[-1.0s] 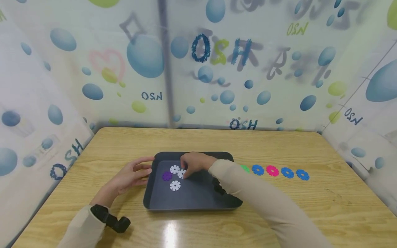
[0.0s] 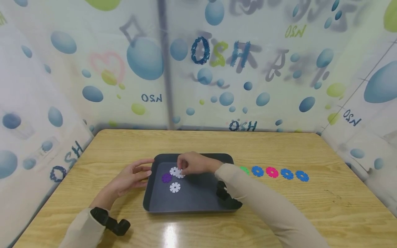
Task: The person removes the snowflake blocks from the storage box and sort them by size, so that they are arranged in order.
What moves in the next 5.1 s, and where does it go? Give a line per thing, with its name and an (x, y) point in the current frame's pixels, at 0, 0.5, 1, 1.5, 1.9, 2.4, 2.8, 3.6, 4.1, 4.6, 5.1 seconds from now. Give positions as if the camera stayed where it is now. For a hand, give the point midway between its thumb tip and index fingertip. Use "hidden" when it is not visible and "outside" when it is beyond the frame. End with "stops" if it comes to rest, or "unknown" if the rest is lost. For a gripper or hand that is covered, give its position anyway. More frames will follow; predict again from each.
small white snowflake block: (180, 174) (196, 163) (221, 157) (252, 156) (273, 158) (297, 162) (313, 172) (314, 178) stops
right hand: (177, 172) (193, 160) (220, 155) (251, 155) (273, 157) (296, 162) (313, 171) (313, 175) (310, 168) (275, 154) (225, 156)

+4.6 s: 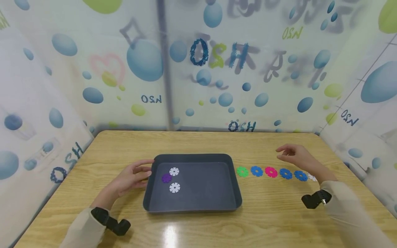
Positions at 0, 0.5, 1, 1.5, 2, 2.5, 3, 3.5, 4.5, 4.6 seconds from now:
small white snowflake block: (175, 187) (175, 187) (175, 187) (175, 187) (174, 187) (176, 188) (186, 174) (225, 157) (304, 163) (312, 166)
right hand: (274, 154) (224, 156) (188, 167) (175, 183) (172, 187) (174, 185) (184, 172) (223, 155) (303, 162) (311, 165)

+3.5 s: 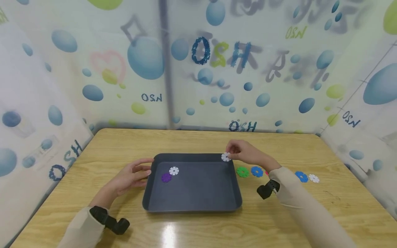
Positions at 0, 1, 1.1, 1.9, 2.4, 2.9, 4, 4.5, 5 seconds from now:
small white snowflake block: (226, 157) (305, 164) (313, 168) (324, 180) stops
right hand: (224, 155) (304, 163) (312, 166) (324, 179) (324, 177) (296, 160) (191, 167) (176, 168) (168, 170)

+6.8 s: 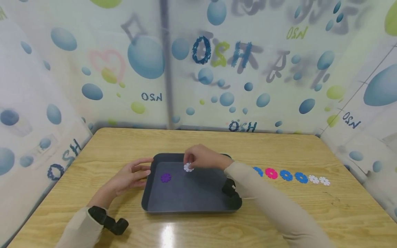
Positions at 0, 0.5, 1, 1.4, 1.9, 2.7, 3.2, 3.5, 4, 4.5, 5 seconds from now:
small white snowflake block: (189, 167) (225, 159) (267, 154) (302, 161) (329, 173) (338, 182) stops
right hand: (183, 167) (220, 158) (264, 153) (299, 158) (327, 170) (336, 180) (334, 174) (309, 158) (252, 153) (203, 165) (172, 176)

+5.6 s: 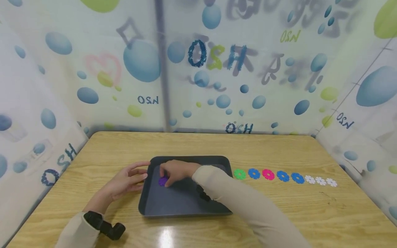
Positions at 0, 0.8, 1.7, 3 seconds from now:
purple snowflake block: (163, 181) (164, 181) (205, 160) hidden
right hand: (160, 182) (162, 180) (203, 158) unknown

